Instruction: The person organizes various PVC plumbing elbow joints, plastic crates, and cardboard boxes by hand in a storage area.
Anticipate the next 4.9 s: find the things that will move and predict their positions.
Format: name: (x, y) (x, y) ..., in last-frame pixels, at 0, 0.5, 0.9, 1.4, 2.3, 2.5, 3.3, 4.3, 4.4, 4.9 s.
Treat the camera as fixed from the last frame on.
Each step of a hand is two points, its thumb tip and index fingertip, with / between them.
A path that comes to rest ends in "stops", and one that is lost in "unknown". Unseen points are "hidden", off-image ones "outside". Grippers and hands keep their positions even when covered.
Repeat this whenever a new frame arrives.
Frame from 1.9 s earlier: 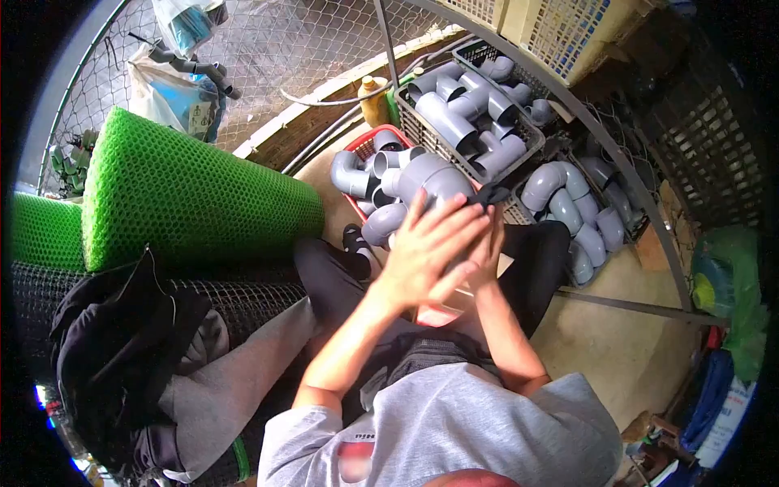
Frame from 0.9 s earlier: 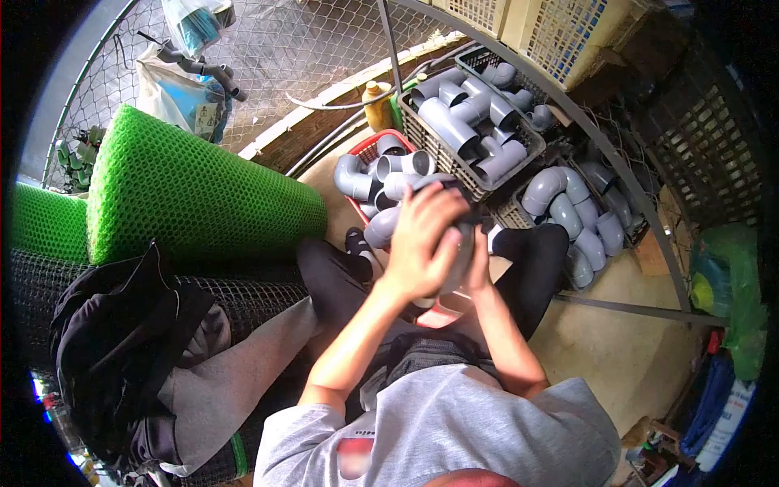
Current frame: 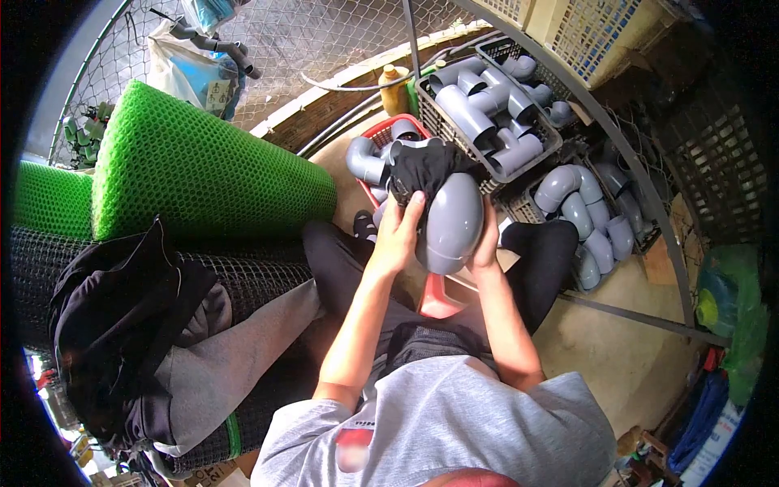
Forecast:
large grey PVC elbow: (452, 223) (450, 248) (430, 252) (423, 216) (408, 197) (439, 212) (426, 240) (415, 230) (390, 220) (415, 236)
black cloth with white stripes: (421, 170) (447, 209) (418, 214) (454, 212) (447, 224) (490, 195) (476, 219) (461, 223) (435, 247) (444, 207)
left hand: (421, 196)/(412, 171) (365, 182)/(381, 162) (374, 223)/(410, 209) (428, 217)/(402, 188) (411, 213)/(367, 172) (455, 249)/(398, 173) (424, 264)/(387, 175) (387, 232)/(373, 177) (374, 224)/(363, 171) (429, 262)/(395, 182)
right hand: (489, 195)/(455, 184) (492, 209)/(471, 189) (463, 212)/(465, 220) (460, 206)/(460, 193) (441, 228)/(449, 198) (467, 205)/(467, 172) (451, 233)/(443, 180) (433, 227)/(429, 190) (419, 252)/(430, 210) (438, 187)/(429, 193)

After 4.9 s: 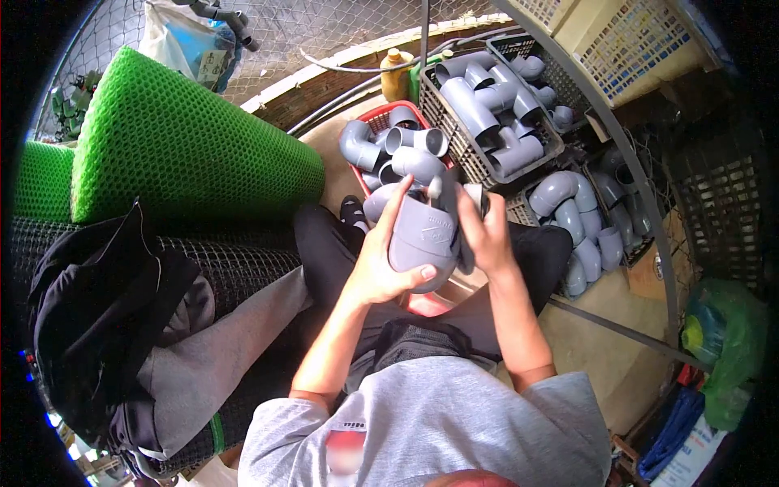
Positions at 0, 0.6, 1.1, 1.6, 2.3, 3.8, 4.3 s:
large grey PVC elbow: (424, 241) (436, 259) (421, 163) (421, 207) (372, 224) (446, 175) (517, 231)
black cloth with white stripes: (458, 213) (482, 235) (482, 175) (477, 213) (533, 236) (533, 233) (573, 261)
left hand: (439, 273)/(404, 179) (396, 236)/(424, 177) (452, 225)/(447, 144) (383, 196)/(395, 182) (328, 215)/(392, 184) (384, 148)/(470, 120) (472, 182)/(542, 195)
right hand: (454, 192)/(442, 196) (474, 228)/(483, 216) (451, 186)/(463, 209) (486, 197)/(477, 203) (590, 236)/(573, 212) (569, 244)/(548, 218) (600, 275)/(589, 248)

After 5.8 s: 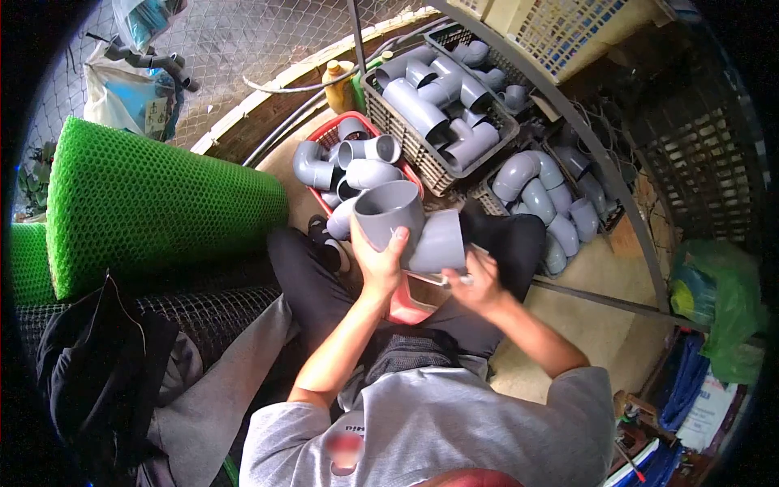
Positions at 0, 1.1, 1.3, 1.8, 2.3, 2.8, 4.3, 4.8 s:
large grey PVC elbow: (409, 226) (331, 143) stops
black cloth with white stripes: (472, 243) (469, 216) (458, 205) (355, 168) (355, 169) (350, 170) (367, 213) (366, 253)
grey PVC elbow: (471, 52) (471, 52) (471, 52) (471, 52) (471, 52) (478, 50) (401, 233) (398, 245)
left hand: (404, 227)/(378, 197) (341, 160)/(322, 131) (346, 160)/(335, 139) (355, 172)/(356, 166) (349, 173)/(347, 172) (343, 175)/(342, 173) (378, 220)/(384, 210) (370, 236)/(375, 230)
right hand: (440, 273)/(456, 264) (497, 221)/(481, 195) (487, 207)/(467, 186) (460, 121)/(460, 114) (480, 67)/(476, 58) (476, 55)/(468, 47) (423, 217)/(390, 220) (431, 236)/(419, 221)

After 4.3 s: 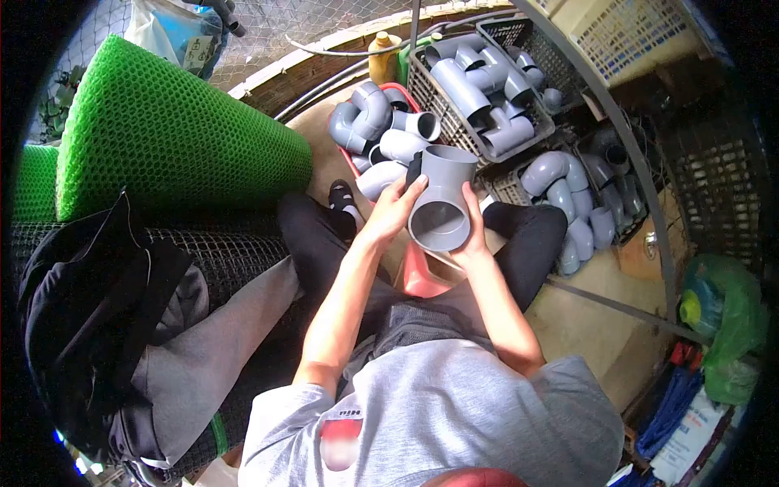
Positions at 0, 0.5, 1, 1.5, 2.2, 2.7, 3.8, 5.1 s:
black cloth with white stripes: (414, 170) (407, 210) (422, 200) (443, 162) (443, 182) (463, 168) (430, 173) (446, 234)
grey PVC elbow: (443, 197) (439, 208) (450, 200) (464, 209) (472, 166) (471, 160) (477, 159) (506, 184)
left hand: (426, 179)/(430, 173) (418, 191)/(417, 190) (443, 205)/(418, 196) (459, 209)/(457, 176) (457, 219)/(449, 186) (464, 211)/(465, 169) (441, 191)/(417, 161) (446, 235)/(450, 220)
right hand: (470, 183)/(435, 182) (475, 203)/(462, 189) (479, 192)/(455, 189) (483, 193)/(474, 186) (484, 177)/(490, 171) (503, 172)/(465, 153) (506, 183)/(518, 145) (513, 185)/(521, 179)

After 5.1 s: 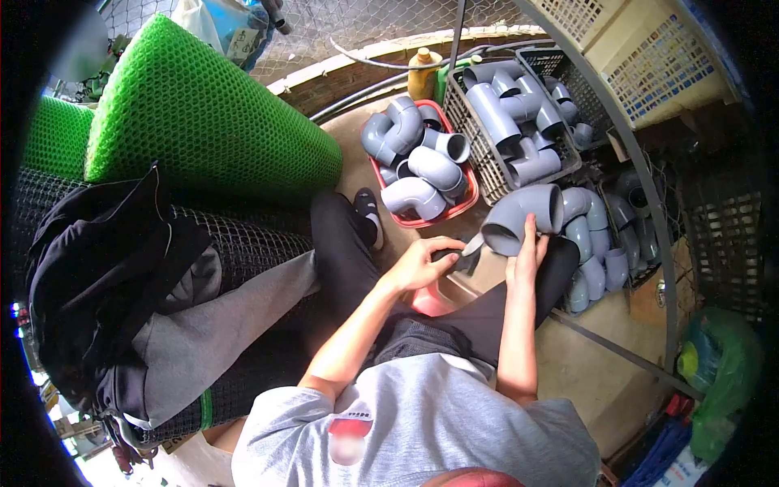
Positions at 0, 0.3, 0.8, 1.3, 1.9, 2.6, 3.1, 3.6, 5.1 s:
black cloth with white stripes: (458, 257) (428, 256) (419, 242) (391, 180) (399, 183) (399, 174) (401, 180) (407, 192) (399, 190)
grey PVC elbow: (523, 215) (503, 208) (433, 192) (448, 147) (439, 111) (446, 114) stops
grey PVC elbow: (435, 168) (435, 168) (435, 168) (435, 168) (435, 168) (435, 168) (435, 168) (433, 161) (572, 120)
left hand: (457, 257)/(464, 244) (435, 242)/(434, 228) (428, 199)/(427, 191) (398, 151)/(395, 150) (402, 161)/(399, 153) (409, 151)/(407, 143) (416, 160)/(412, 153) (419, 175)/(415, 168) (411, 172)/(404, 167)
right hand: (530, 217)/(539, 212) (496, 204)/(520, 198) (436, 195)/(449, 166) (448, 145)/(465, 131) (434, 111)/(448, 96) (485, 126)/(493, 116) (563, 132)/(565, 130) (434, 183)/(448, 150) (573, 129)/(574, 132)

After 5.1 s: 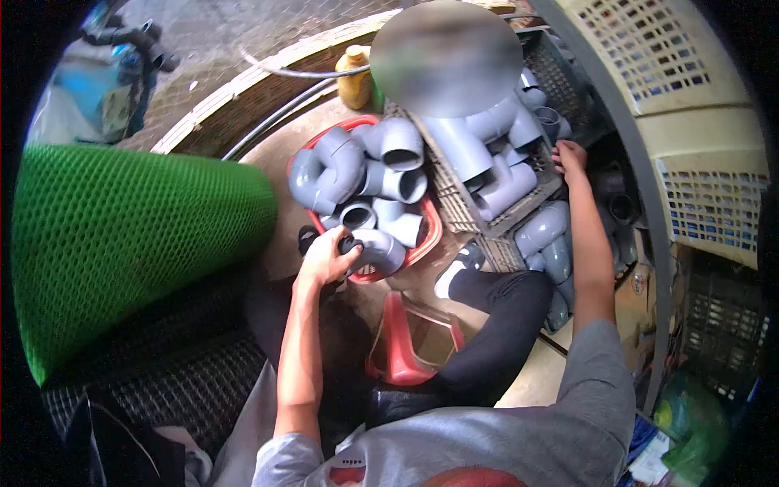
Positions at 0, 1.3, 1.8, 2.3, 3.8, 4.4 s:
black cloth with white stripes: (348, 247) (493, 211) stops
grey PVC elbow: (393, 141) (393, 141) (393, 141) (393, 141) (393, 141) (406, 165)
grey PVC elbow: (379, 250) (379, 250) (374, 250) (433, 240) (542, 98) (542, 98)
grey PVC elbow: (400, 223) (400, 223) (400, 223) (400, 223) (394, 224) (364, 246)
left hand: (361, 249)/(350, 238) (375, 273)/(370, 257) (366, 260)/(358, 246) (335, 232)/(333, 217) (379, 241)/(378, 241) (349, 236)/(356, 233)
right hand: (554, 142)/(554, 143) (474, 249)/(485, 230) (380, 272)/(398, 236) (466, 252)/(458, 259) (403, 239)/(401, 242) (406, 187)/(427, 190)

